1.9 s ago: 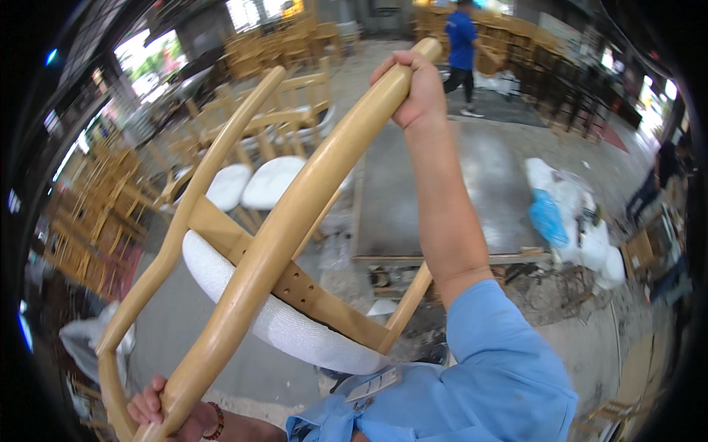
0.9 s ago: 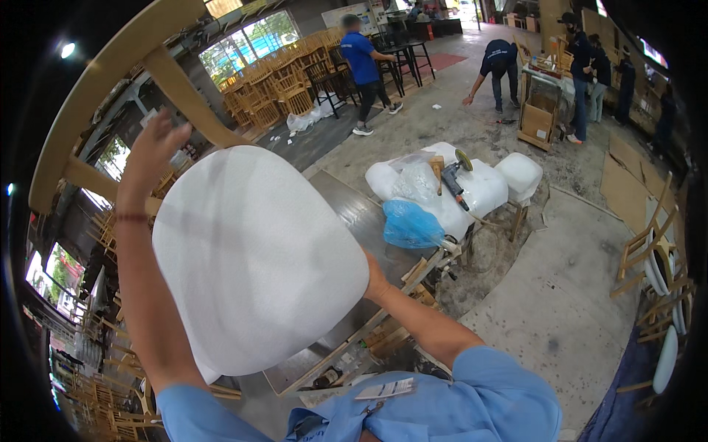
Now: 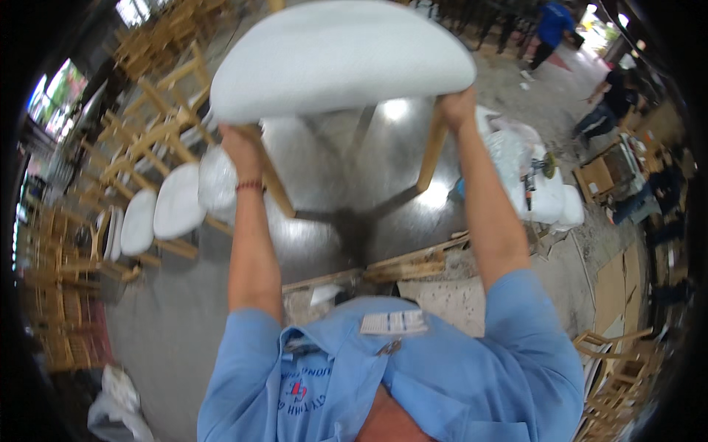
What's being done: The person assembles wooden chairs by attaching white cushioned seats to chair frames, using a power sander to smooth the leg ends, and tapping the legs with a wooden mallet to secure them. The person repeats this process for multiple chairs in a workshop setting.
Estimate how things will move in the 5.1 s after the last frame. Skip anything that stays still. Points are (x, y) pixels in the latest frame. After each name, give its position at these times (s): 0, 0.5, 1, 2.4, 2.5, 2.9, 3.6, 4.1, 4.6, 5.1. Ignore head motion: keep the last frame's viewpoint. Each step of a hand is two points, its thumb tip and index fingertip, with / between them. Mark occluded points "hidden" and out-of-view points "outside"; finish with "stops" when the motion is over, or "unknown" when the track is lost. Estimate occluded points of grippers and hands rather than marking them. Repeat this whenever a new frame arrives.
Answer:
wooden chair with white cushioned seat: (343, 77) (372, 64) (363, 55) (360, 66) (352, 68) (387, 107) (571, 360) (577, 311) (653, 297) (651, 209)
left hand: (235, 116)/(239, 107) (250, 115)/(277, 111) (280, 122)/(264, 115) (251, 116)/(244, 109) (242, 126)/(230, 121) (281, 198)/(258, 184) (357, 261)/(371, 232) (544, 40)/(543, 59) unknown
right hand: (446, 85)/(443, 77) (457, 84)/(458, 76) (460, 94)/(464, 87) (436, 89)/(446, 75) (430, 95)/(440, 81) (511, 161)/(510, 140) unknown

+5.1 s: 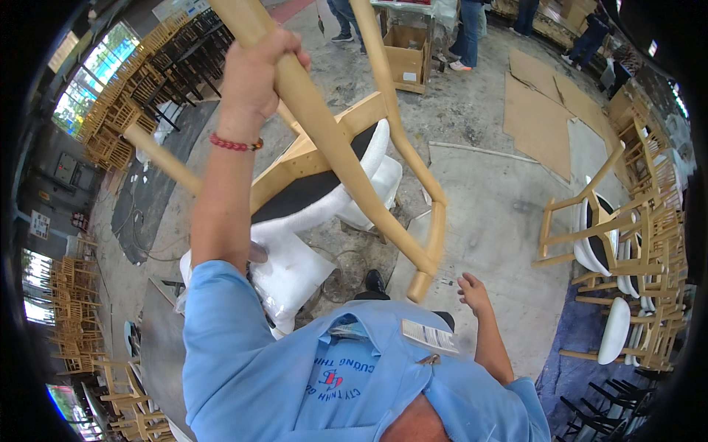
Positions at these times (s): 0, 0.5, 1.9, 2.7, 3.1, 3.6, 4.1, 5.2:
wooden chair with white cushioned seat: (321, 171) (334, 146) (320, 175) (339, 173) (336, 172) (335, 172) (336, 173) (337, 167)
gray power disc sander: (245, 273) (245, 273) (250, 250) (471, 177) (391, 219) (421, 203) (411, 202) (510, 145)
left hand: (297, 37)/(291, 36) (363, 168)/(355, 160) (271, 270)/(270, 266) (411, 226)/(401, 202) (411, 220)/(405, 206) (413, 222)/(404, 206) (412, 223)/(404, 208) (394, 230)/(401, 212)
right hand: (461, 276)/(460, 275) (476, 280)/(474, 284) (273, 253)/(274, 231) (483, 188)/(492, 164) (415, 237)/(422, 205) (444, 212)/(459, 186) (432, 205)/(447, 179) (519, 148)/(531, 136)

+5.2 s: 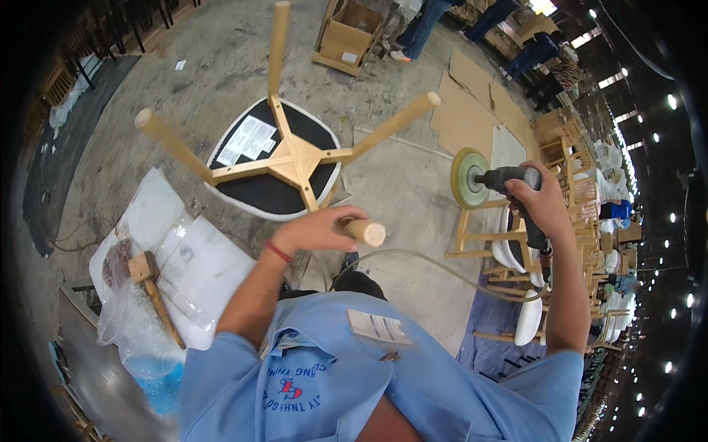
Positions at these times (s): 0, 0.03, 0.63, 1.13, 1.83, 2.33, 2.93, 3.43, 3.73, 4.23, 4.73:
gray power disc sander: (503, 182) (508, 176) (452, 95) (456, 88) outside outside outside outside outside (167, 38) (144, 57)
left hand: (358, 243)/(362, 221) (352, 240)/(359, 217) (412, 121)/(407, 106) (412, 124)/(404, 114) (292, 40)/(269, 37) (289, 26)/(275, 23) (291, 27)/(277, 24) (292, 25)/(280, 25) (287, 28)/(275, 27) (174, 138)/(150, 158) (166, 119)/(154, 130)
right hand: (507, 184)/(515, 173) (516, 177)/(522, 168) (461, 99)/(457, 80) (466, 94)/(462, 78) outside outside outside outside outside (164, 32)/(163, 26) (133, 57)/(134, 46)

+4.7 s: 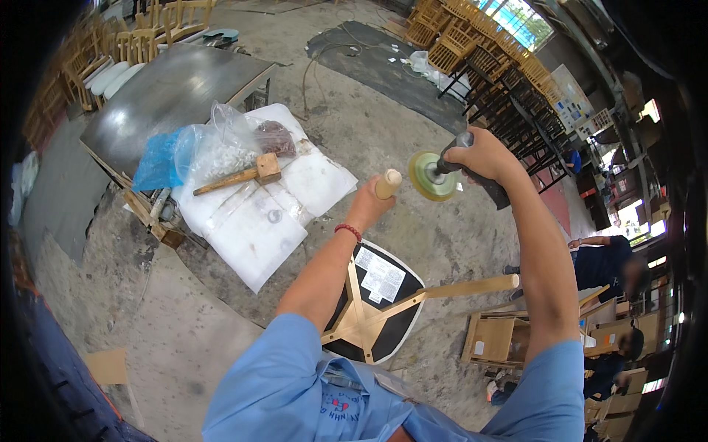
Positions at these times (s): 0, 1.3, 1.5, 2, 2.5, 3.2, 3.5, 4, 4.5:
gray power disc sander: (451, 166) (431, 176) (484, 208) outside outside (263, 210) (267, 199) (264, 192) (264, 192)
small whitish applicator bottle: hidden hidden hidden hidden hidden (160, 219) (162, 217) (172, 220) (267, 399)
left hand: (395, 198)/(386, 186) (391, 190)/(382, 179) (398, 200)/(390, 187) (307, 255)/(304, 246) (229, 295)/(230, 290) (156, 232)/(155, 232) (167, 221)/(160, 215) (166, 232)/(167, 226) (235, 318)/(267, 312)
right hand: (450, 155)/(463, 150) (426, 169)/(438, 162) (484, 204)/(491, 196) unknown

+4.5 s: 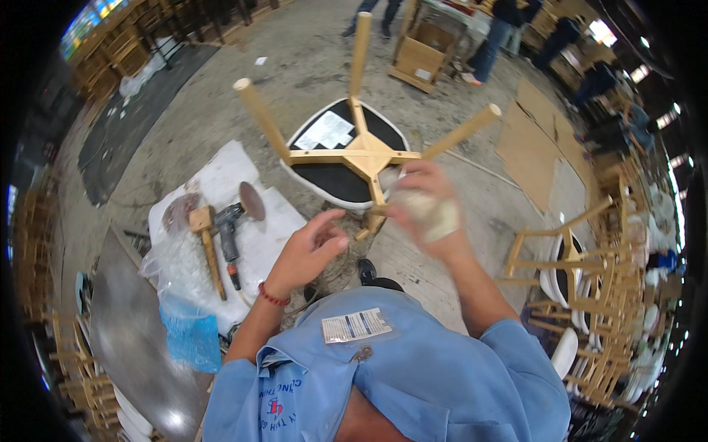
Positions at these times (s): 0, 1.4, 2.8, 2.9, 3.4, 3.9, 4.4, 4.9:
small whitish applicator bottle: (426, 212) (474, 181) (510, 108) (522, 105) (500, 73) outside (372, 1) (390, 1)
left hand: (345, 242)/(342, 215) (435, 224)/(436, 207) (418, 236)/(418, 216) (418, 235)/(419, 215) (406, 229)/(401, 197) (257, 83)/(252, 82) (248, 93)/(243, 92) (256, 90)/(249, 90)
right hand: (393, 206)/(402, 183) (450, 203)/(453, 182) (502, 111)/(504, 110) (507, 109)/(508, 111) (487, 80)/(493, 74) outside/(381, 0) (363, 6)/(372, 3) (379, 7)/(391, 6)

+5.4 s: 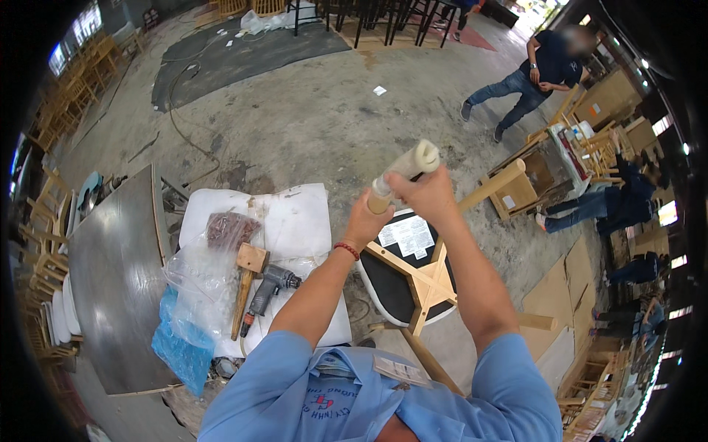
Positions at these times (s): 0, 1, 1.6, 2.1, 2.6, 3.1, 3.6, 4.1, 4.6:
small whitish applicator bottle: (407, 168) (423, 188) (333, 355) (225, 363) (225, 373) hidden hidden hidden hidden
wooden mallet: (246, 281) (246, 281) (246, 281) (246, 281) (246, 281) (247, 275) (270, 276) (282, 299) (298, 333)
left hand: (395, 208)/(385, 191) (380, 215)/(372, 201) (331, 374)/(331, 360) (234, 373)/(226, 372) (232, 377)/(219, 379) (224, 300)/(207, 289) (232, 304)/(222, 293) (228, 300)/(227, 286) (198, 284)/(200, 279)
right hand: (388, 175)/(396, 167) (411, 196)/(420, 177) (394, 354)/(374, 341) (348, 326)/(333, 309) (251, 291)/(251, 278) (241, 277)/(248, 263) (273, 276)/(272, 262) (287, 304)/(284, 289) (318, 367)/(314, 348)

